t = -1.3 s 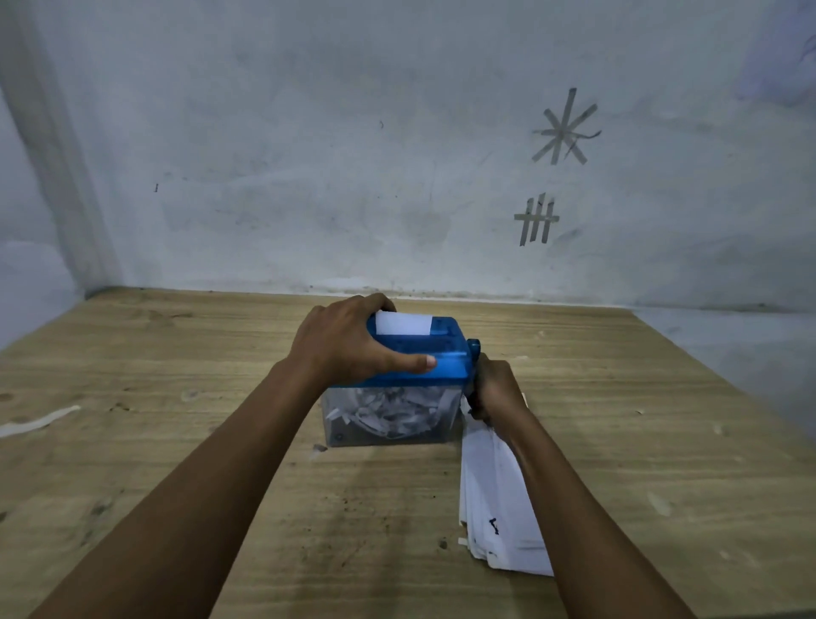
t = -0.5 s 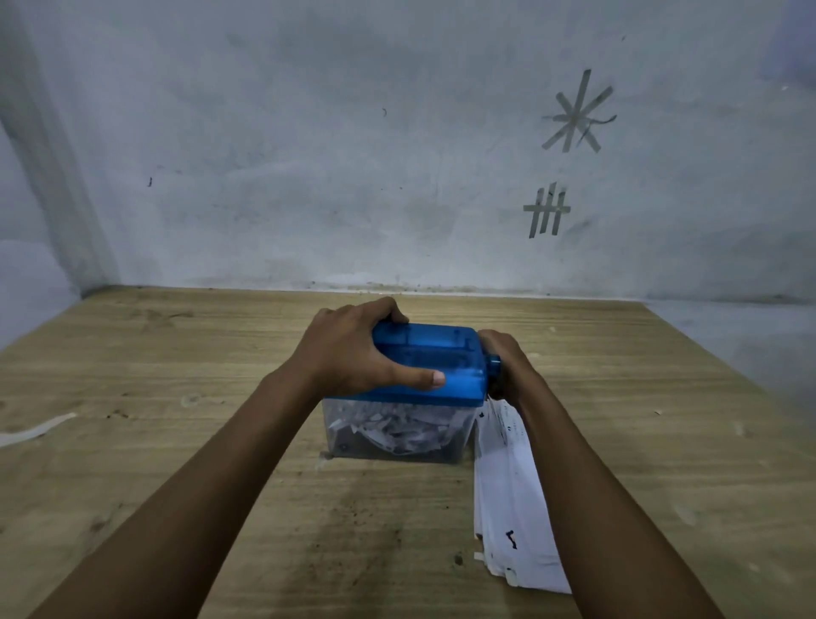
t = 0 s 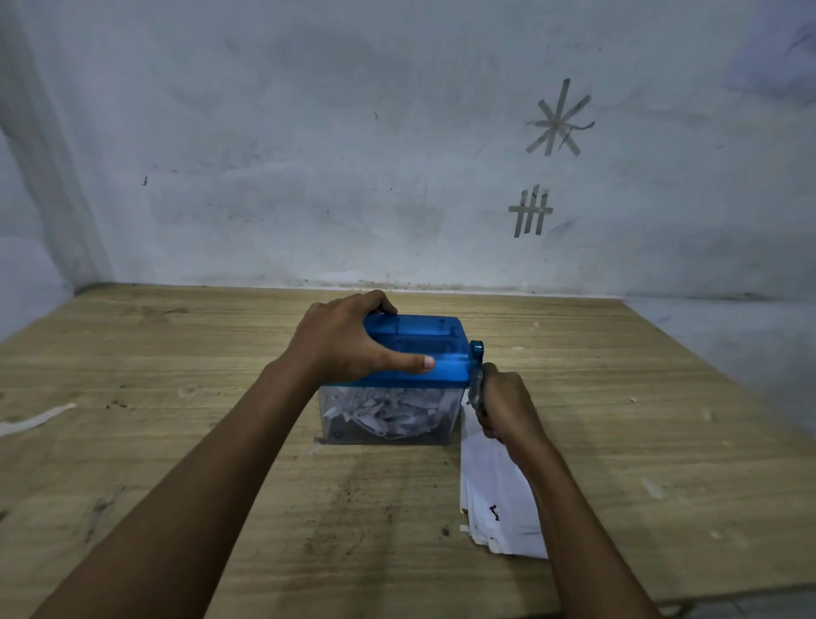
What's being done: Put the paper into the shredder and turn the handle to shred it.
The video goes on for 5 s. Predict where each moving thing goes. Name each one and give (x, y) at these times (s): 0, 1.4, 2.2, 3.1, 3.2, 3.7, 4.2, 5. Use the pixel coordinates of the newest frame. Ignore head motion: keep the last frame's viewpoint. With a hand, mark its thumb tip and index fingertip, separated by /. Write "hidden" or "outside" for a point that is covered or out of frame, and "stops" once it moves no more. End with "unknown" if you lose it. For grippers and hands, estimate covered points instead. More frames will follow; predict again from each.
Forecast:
shredder crank handle: (477, 378) (478, 394) (478, 394) (478, 394) (478, 394) (478, 394) (481, 379) (486, 361)
paper strip with handwriting: (509, 479) (509, 371) (421, 295) (399, 294) (393, 305) (391, 310) (394, 311) (401, 312)
left hand: (433, 357)/(397, 321) (430, 359)/(399, 319) (431, 359)/(403, 309) (391, 319)/(390, 298) (391, 318)/(388, 294) (389, 325)/(384, 311) (393, 323)/(383, 322) (396, 326)/(387, 323)
right hand: (487, 371)/(473, 396) (526, 370)/(522, 370) (440, 299)/(438, 286) (425, 299)/(437, 290) (442, 307)/(459, 302) (453, 333)/(483, 337) (444, 331)/(474, 349) (465, 338)/(465, 362)

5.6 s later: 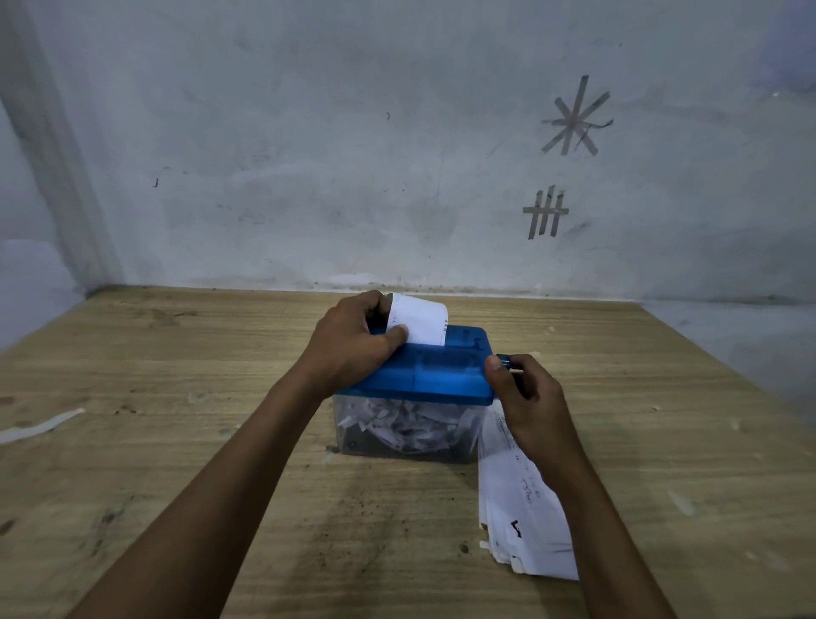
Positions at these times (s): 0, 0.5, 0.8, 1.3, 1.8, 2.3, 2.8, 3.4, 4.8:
blue-lidded manual paper shredder: (413, 394) (415, 390) (422, 391) (419, 397) (417, 396) (425, 405) stops
shredder crank handle: (509, 366) (512, 355) (514, 348) (506, 353) (505, 391) (523, 360) (509, 367) (528, 369) (524, 370)
paper strip with handwriting: (418, 319) (424, 317) (427, 316) (432, 315) (448, 320) stops
left hand: (404, 328)/(396, 326) (407, 328)/(398, 323) (413, 329)/(403, 324) (414, 332)/(399, 332) (460, 354)/(408, 321) (466, 367)/(425, 326) (474, 366)/(426, 315) (473, 376)/(434, 330) (471, 376)/(442, 333)
right hand: (489, 358)/(487, 366) (494, 332)/(511, 359) (480, 311)/(506, 350) (487, 323)/(491, 352) (513, 397)/(499, 423) (540, 278)/(524, 316) (494, 350)/(491, 362) (566, 283)/(552, 333) (572, 283)/(546, 332)

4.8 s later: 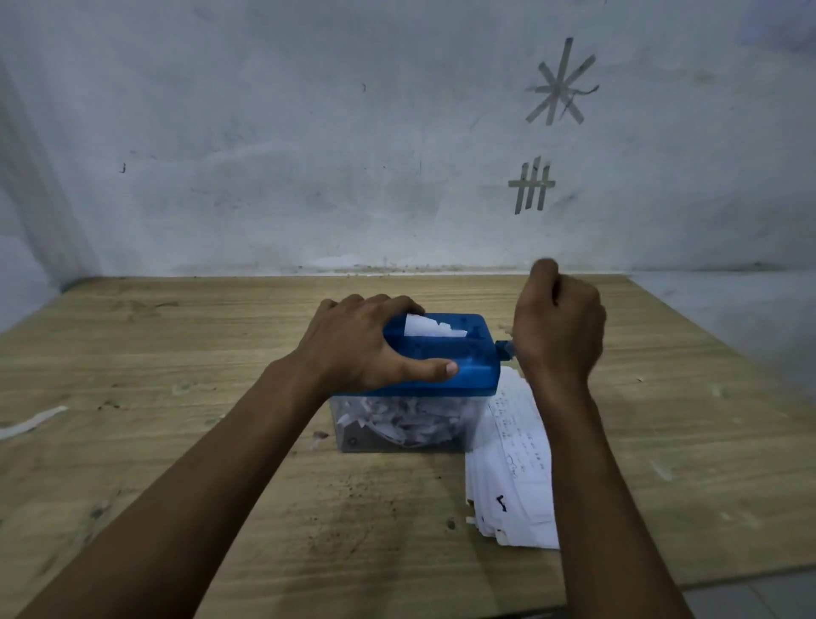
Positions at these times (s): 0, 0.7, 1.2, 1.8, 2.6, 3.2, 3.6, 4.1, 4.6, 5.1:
shredder crank handle: (505, 350) (506, 352) (515, 389) (513, 394) (513, 394) (513, 394) (513, 394) (513, 394) (513, 394) (505, 357)
paper strip with lines of writing: (523, 447) (523, 447) (523, 447) (523, 447) (538, 434) (565, 329) (500, 272) (427, 296) (410, 309) (408, 308)
left hand: (453, 357)/(426, 314) (458, 355)/(421, 308) (454, 352)/(420, 307) (453, 354)/(423, 308) (453, 351)/(421, 305) (451, 353)/(419, 303) (450, 347)/(419, 302) (430, 328)/(409, 299) (398, 322)/(403, 300) (399, 325)/(399, 305)
right hand: (553, 259)/(527, 311) (487, 353)/(481, 360) (560, 365)/(536, 400) (506, 434)/(551, 428) (541, 420)/(550, 419) (577, 320)/(580, 316) (504, 280)/(515, 244) (439, 307)/(443, 288) (458, 323)/(483, 313) (480, 333)/(500, 346)

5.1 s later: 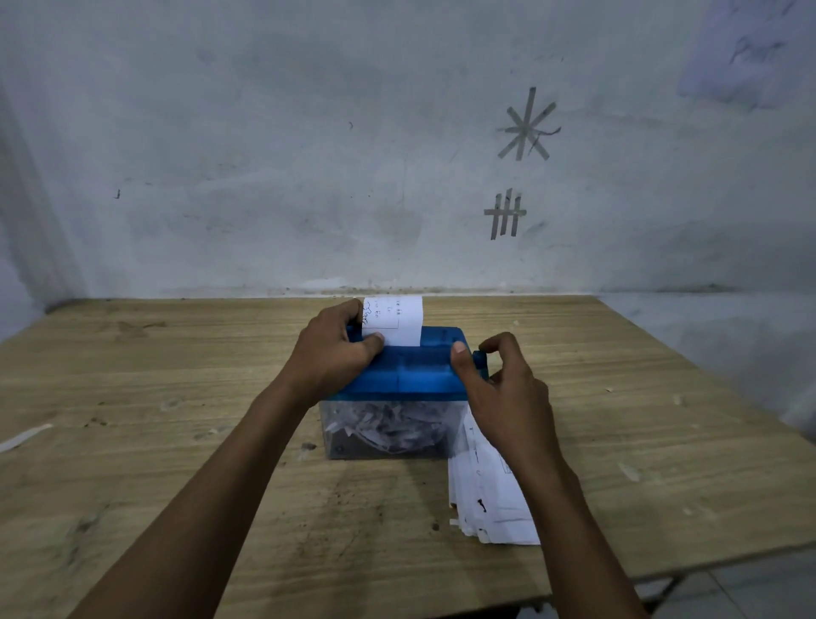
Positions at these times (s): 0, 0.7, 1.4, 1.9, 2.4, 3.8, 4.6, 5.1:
shredder crank handle: (481, 364) (502, 358) (482, 374) (489, 368) (482, 339) (484, 364) stops
left hand: (385, 338)/(384, 320) (385, 339)/(384, 324) (427, 363)/(389, 317) (438, 371)/(384, 330) (431, 370)/(391, 311) (436, 360)/(399, 322) (435, 370)/(404, 334) (436, 363)/(407, 329)
right hand: (458, 343)/(477, 356) (495, 369)/(483, 349) (463, 367)/(464, 380) (502, 358)/(505, 417) (471, 311)/(460, 324) (471, 349)/(465, 359) (522, 265)/(502, 314) (473, 347)/(468, 357)

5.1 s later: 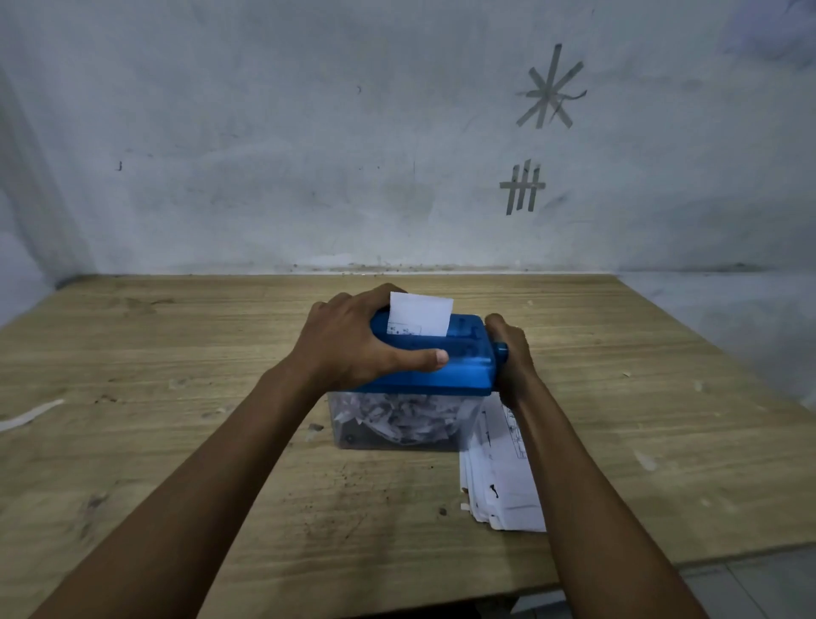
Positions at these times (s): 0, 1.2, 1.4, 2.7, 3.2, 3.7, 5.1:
blue-lidded manual paper shredder: (411, 384) (414, 388) (413, 387) (405, 391) (401, 390) (387, 390) (387, 393)
shredder crank handle: (500, 352) (502, 345) (503, 359) (503, 372) (488, 396) stops
paper strip with printed boxes: (513, 451) (513, 451) (513, 451) (513, 451) (513, 451) (523, 440) (388, 294)
left hand: (446, 350)/(415, 312) (449, 359)/(416, 319) (449, 353)/(414, 318) (442, 360)/(411, 319) (434, 364)/(408, 319) (417, 360)/(394, 314) (395, 327)/(371, 306)
right hand: (484, 330)/(479, 341) (489, 298)/(484, 314) (481, 351)/(475, 359) (499, 353)/(494, 382) (494, 414)/(540, 436) (520, 419)/(535, 427) (405, 289)/(403, 280)

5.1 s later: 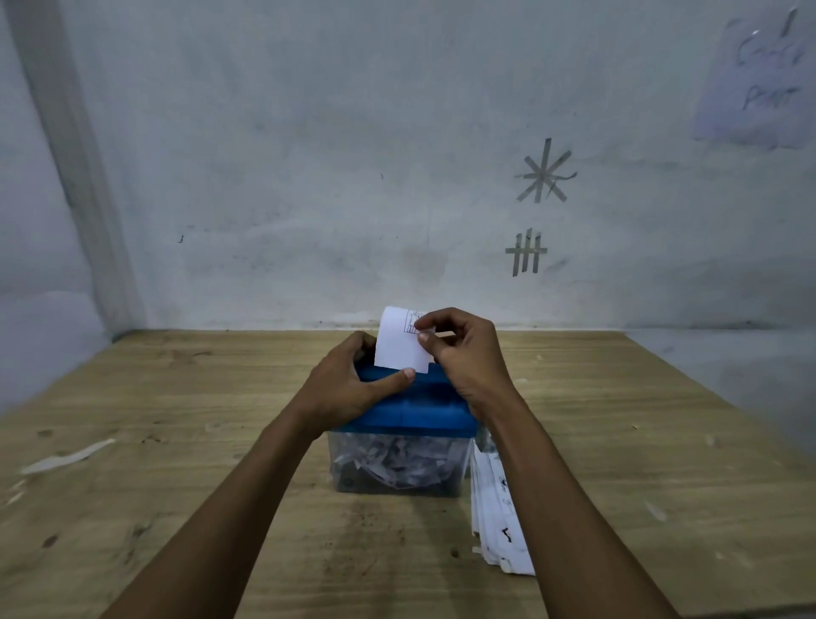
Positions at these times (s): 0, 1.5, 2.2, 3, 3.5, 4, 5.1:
shredder crank handle: (485, 438) (482, 384) (501, 379) (486, 402) (488, 413) (486, 383) (494, 419)
paper strip with printed boxes: (403, 340) (391, 348) (392, 356) (396, 358) (405, 344) stops
left hand: (409, 369)/(388, 352) (383, 361)/(378, 344) (384, 363)/(373, 357) (420, 378)/(385, 356) (439, 380)/(382, 354) (438, 387)/(385, 364) (444, 382)/(404, 352)
right hand: (418, 337)/(416, 329) (460, 359)/(477, 380) (497, 369)/(480, 380) (472, 405)/(474, 416) (500, 415)/(489, 442) (514, 348)/(502, 386) (504, 408)/(490, 442)

